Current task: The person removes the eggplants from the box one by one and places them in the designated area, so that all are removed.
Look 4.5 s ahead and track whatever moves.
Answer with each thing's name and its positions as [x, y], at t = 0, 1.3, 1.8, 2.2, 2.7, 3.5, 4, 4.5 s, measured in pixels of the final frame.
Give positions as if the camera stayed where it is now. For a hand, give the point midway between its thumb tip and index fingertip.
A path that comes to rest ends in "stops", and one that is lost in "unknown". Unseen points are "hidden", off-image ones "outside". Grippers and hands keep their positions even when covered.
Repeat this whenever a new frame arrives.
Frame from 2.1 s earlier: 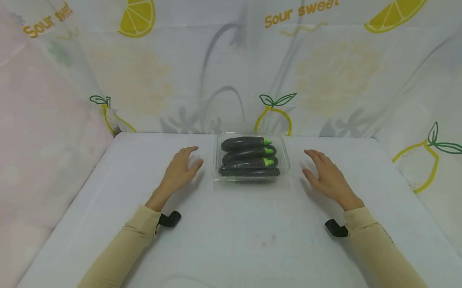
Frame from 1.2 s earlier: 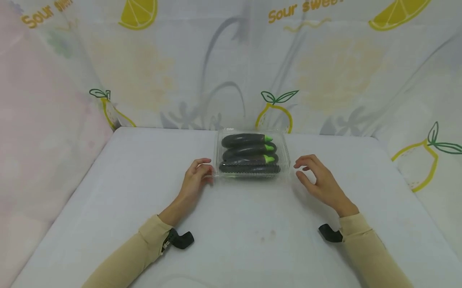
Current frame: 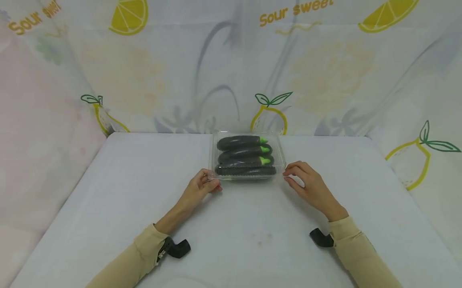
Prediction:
right hand: [282, 179] [279, 177] [279, 171] [280, 167] [272, 170] [241, 171] [241, 171] [238, 166]

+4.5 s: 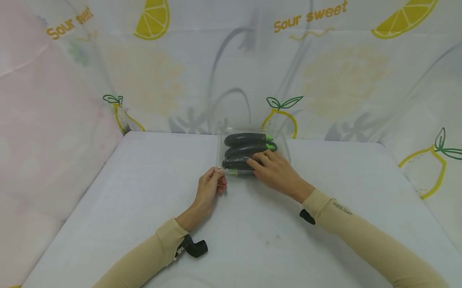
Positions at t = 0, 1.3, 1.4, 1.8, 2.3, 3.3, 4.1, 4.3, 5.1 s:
left hand: [220, 175] [218, 175] [218, 175] [219, 175] [219, 174] [219, 177] [219, 178] [218, 182] [219, 190]

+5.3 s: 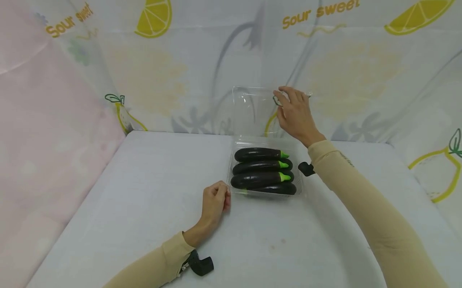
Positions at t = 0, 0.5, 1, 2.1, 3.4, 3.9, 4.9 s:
dark purple eggplant: [260, 179] [260, 179] [260, 179] [258, 179] [259, 177] [265, 171] [285, 158]
left hand: [224, 192] [228, 194] [227, 188] [224, 175] stops
right hand: [273, 99] [269, 106] [267, 117] [257, 177] [255, 176] [262, 172] [287, 160]

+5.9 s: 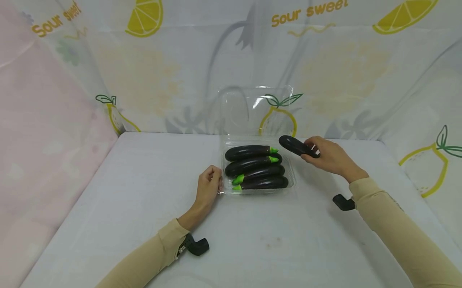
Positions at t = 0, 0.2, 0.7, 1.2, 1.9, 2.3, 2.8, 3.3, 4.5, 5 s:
dark purple eggplant: [299, 148] [303, 148] [309, 155] [313, 162] [311, 168] stops
right hand: [301, 152] [303, 152] [309, 153] [311, 159] [310, 163] [310, 163] [310, 163] [314, 158] [299, 150] [285, 152]

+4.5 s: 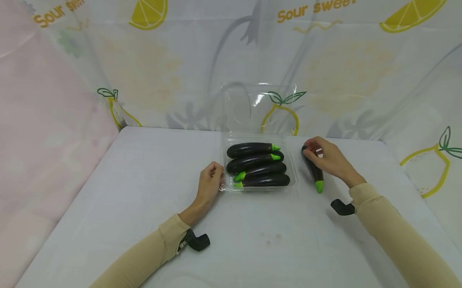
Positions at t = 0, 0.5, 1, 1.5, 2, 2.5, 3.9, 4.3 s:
right hand: [302, 149] [288, 150] [264, 149] [248, 148] [243, 147] stops

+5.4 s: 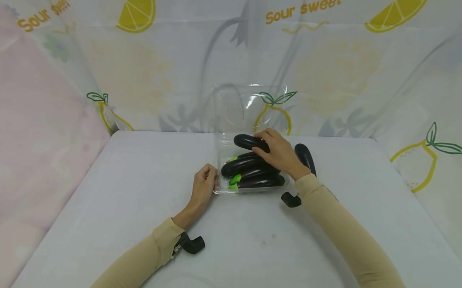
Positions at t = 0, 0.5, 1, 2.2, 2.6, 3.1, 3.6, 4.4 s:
dark purple eggplant: [254, 144] [259, 139] [276, 139] [304, 145] [315, 150] [323, 157] [324, 161] [322, 165]
right hand: [250, 143] [256, 140] [274, 133] [303, 139] [315, 143] [324, 147] [326, 151] [324, 155]

